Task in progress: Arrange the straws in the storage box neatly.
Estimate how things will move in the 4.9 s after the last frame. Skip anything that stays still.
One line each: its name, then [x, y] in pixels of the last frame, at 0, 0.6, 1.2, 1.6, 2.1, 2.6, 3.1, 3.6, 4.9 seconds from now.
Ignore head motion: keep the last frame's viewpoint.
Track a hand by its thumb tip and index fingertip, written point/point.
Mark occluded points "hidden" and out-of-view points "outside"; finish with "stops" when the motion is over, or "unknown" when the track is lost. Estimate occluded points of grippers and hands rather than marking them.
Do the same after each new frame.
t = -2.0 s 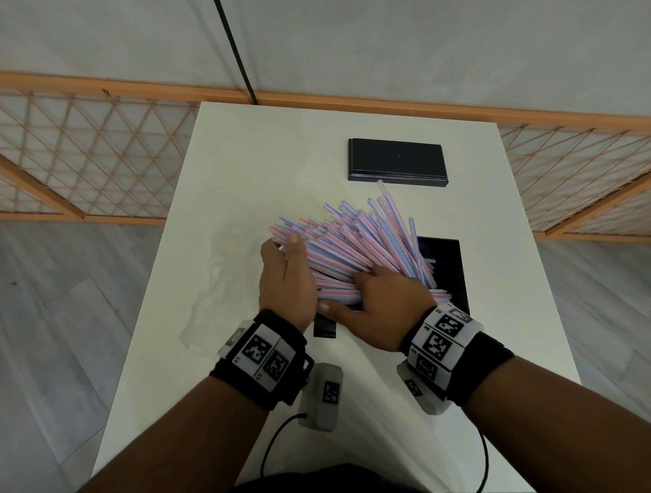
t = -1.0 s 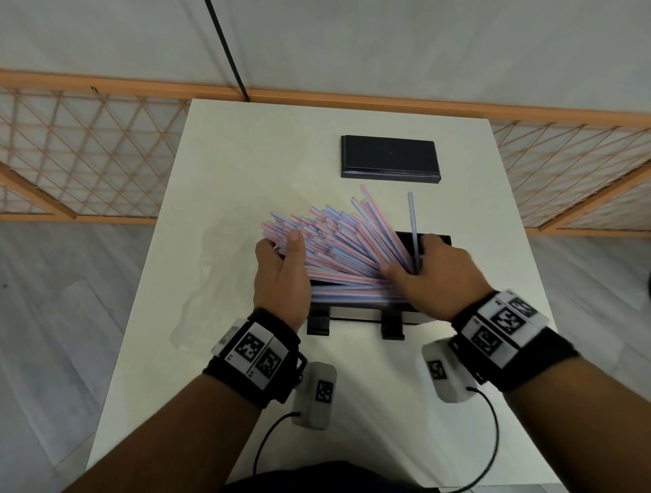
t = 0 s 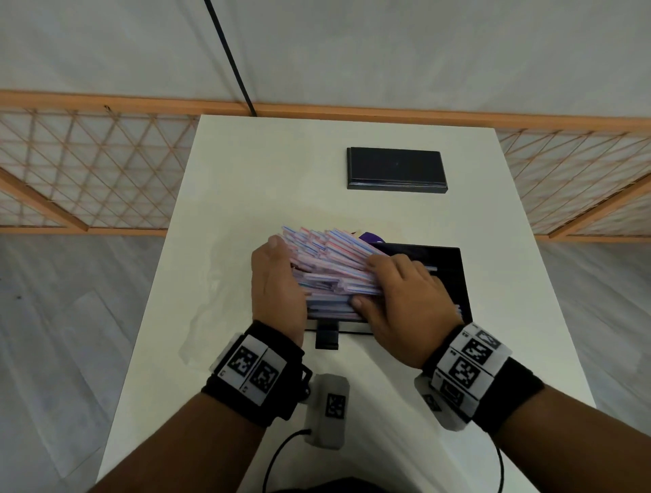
left hand: [274, 234]/[293, 246] [308, 234]/[297, 243] [303, 234]/[310, 250] [308, 239]/[308, 251] [299, 234]/[312, 243] [321, 248]/[303, 244] [298, 222]/[301, 237] [278, 223]/[295, 233] [297, 231]/[281, 224]
right hand: [357, 300]/[370, 275] [355, 313]/[370, 299] [331, 320]/[349, 299] [333, 323]/[356, 310] [328, 321]/[351, 305] [356, 317]/[372, 300] [369, 303]/[381, 278] [339, 302]/[359, 288] [355, 302]/[388, 273]

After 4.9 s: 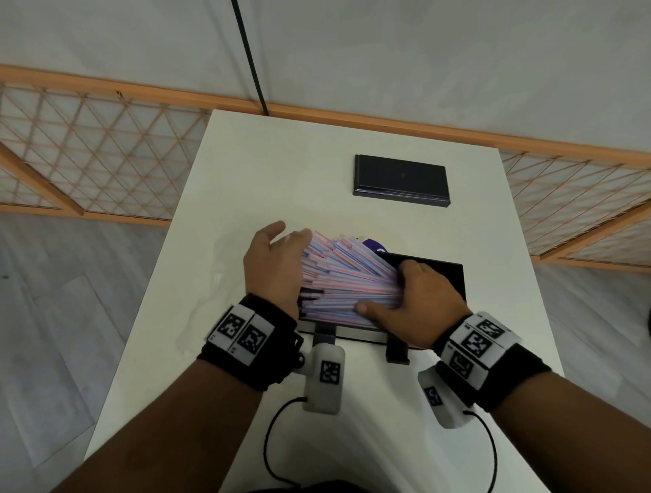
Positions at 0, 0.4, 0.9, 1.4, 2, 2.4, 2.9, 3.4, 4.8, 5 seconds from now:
left hand: [307, 233]/[291, 224] [339, 237]/[336, 236] [303, 219]/[309, 222] [291, 221]/[282, 221] [295, 229]/[277, 222] [297, 232]/[271, 227] [287, 220]/[262, 218] [305, 228]/[292, 226] [321, 234]/[293, 218] [320, 239]/[282, 220]
right hand: [359, 307]/[391, 280] [340, 306]/[356, 258] [345, 306]/[368, 267] [348, 310]/[360, 287] [329, 312]/[336, 278] [327, 311]/[345, 297] [333, 309]/[357, 273] [336, 303]/[366, 278] [325, 315]/[346, 289] [327, 311]/[349, 290]

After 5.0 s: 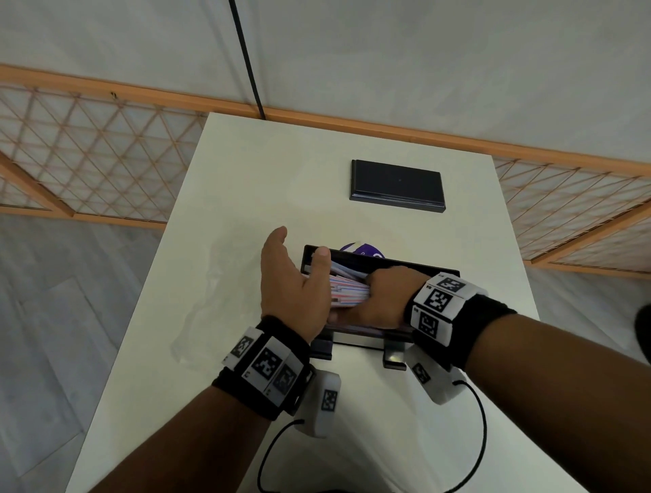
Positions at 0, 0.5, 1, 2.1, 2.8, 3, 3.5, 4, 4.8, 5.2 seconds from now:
bunch of pink and blue striped straws: [351, 292] [347, 284] [354, 293] [357, 293] [359, 294] [360, 294] [371, 301] [380, 297] [374, 286] [365, 295]
left hand: [318, 245]/[281, 225] [307, 231]/[287, 221] [301, 241]/[311, 255] [295, 232]/[316, 251] [324, 249]/[295, 237] [319, 246]/[297, 232] [363, 275]/[365, 276] [371, 259]/[370, 264] [378, 254]/[383, 264] [352, 219]/[366, 220]
right hand: [325, 317]/[346, 295] [325, 310]/[350, 287] [366, 318]/[374, 294] [350, 316]/[379, 287] [343, 311]/[383, 294] [346, 311]/[371, 294] [352, 357]/[368, 291] [374, 344]/[377, 297] [372, 277]/[366, 274] [358, 291]/[372, 292]

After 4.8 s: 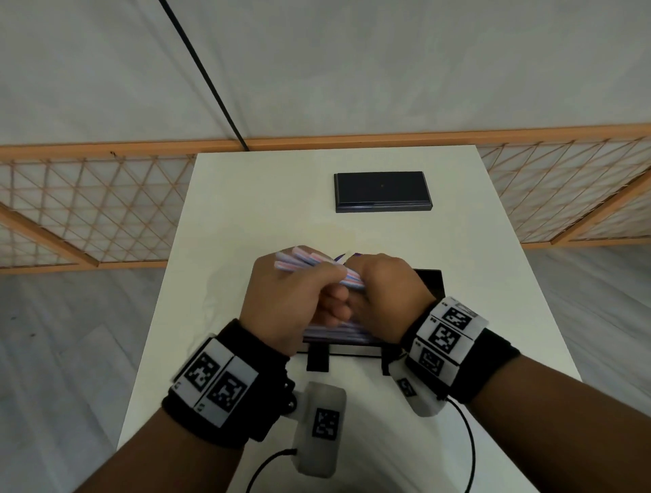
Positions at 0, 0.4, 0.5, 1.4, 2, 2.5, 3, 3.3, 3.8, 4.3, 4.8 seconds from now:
bunch of pink and blue striped straws: [342, 297] [332, 307] [330, 308] [347, 310] [353, 313] [363, 302] [354, 312] [354, 316] [357, 323] [359, 333] [361, 334]
left hand: [338, 266]/[342, 276] [296, 240]/[322, 236] [296, 245]/[319, 261] [311, 272]/[315, 293] [335, 276]/[335, 269] [341, 270]/[343, 270] [340, 267]/[339, 269] [335, 274]/[328, 283] [343, 373]/[341, 317] [350, 370]/[347, 308] [358, 371]/[348, 320]
right hand: [339, 289]/[341, 286] [331, 304]/[346, 302] [328, 313]/[343, 310] [322, 359]/[358, 301] [345, 364]/[347, 304] [351, 357]/[350, 306] [349, 355]/[357, 310] [354, 359]/[356, 312] [358, 369]/[350, 319] [355, 380]/[357, 323] [355, 382]/[362, 334]

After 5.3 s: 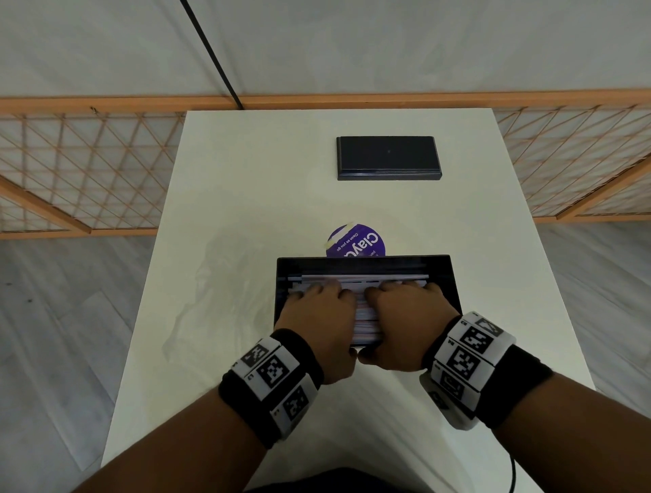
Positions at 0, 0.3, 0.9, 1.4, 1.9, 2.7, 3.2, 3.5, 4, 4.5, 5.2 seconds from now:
left hand: [356, 343]/[350, 298] [355, 341]/[348, 300] [357, 341]/[355, 284] [357, 341]/[350, 303] [355, 343]/[348, 307] [356, 348]/[348, 312] [353, 348]/[348, 313] [353, 348]/[345, 314] [353, 345]/[348, 310] [352, 350]/[350, 315] [350, 351]/[341, 327]
right hand: [358, 357]/[365, 307] [358, 356]/[363, 303] [357, 358]/[361, 302] [360, 358]/[363, 310] [358, 360]/[368, 320] [362, 358]/[371, 328] [362, 358]/[373, 333] [362, 357]/[375, 335] [363, 356]/[370, 330] [363, 356]/[370, 324] [370, 353]/[381, 337]

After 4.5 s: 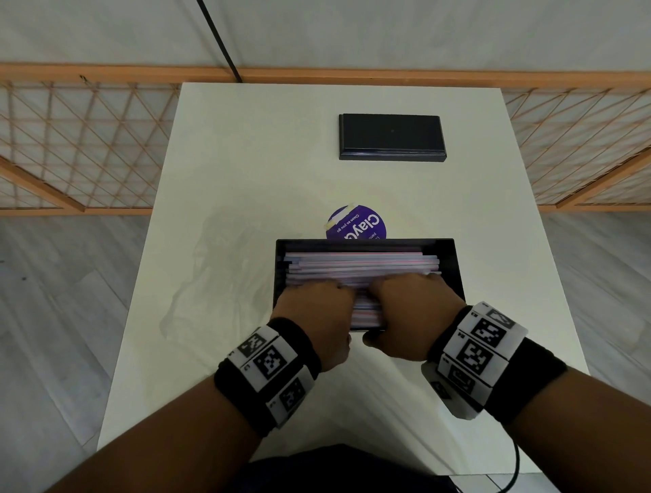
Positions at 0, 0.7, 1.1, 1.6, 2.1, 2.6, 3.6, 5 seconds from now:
left hand: [352, 329]/[350, 295] [350, 330]/[341, 307] [351, 329]/[345, 295] [350, 329]/[343, 304] [350, 330]/[341, 303] [360, 327]/[354, 297] [352, 332]/[350, 304] [350, 330]/[343, 308]
right hand: [363, 336]/[370, 305] [369, 333]/[381, 317] [366, 332]/[375, 311] [368, 331]/[373, 313] [435, 289]/[456, 259] [403, 341]/[413, 318] [371, 338]/[373, 309] [370, 339]/[378, 319]

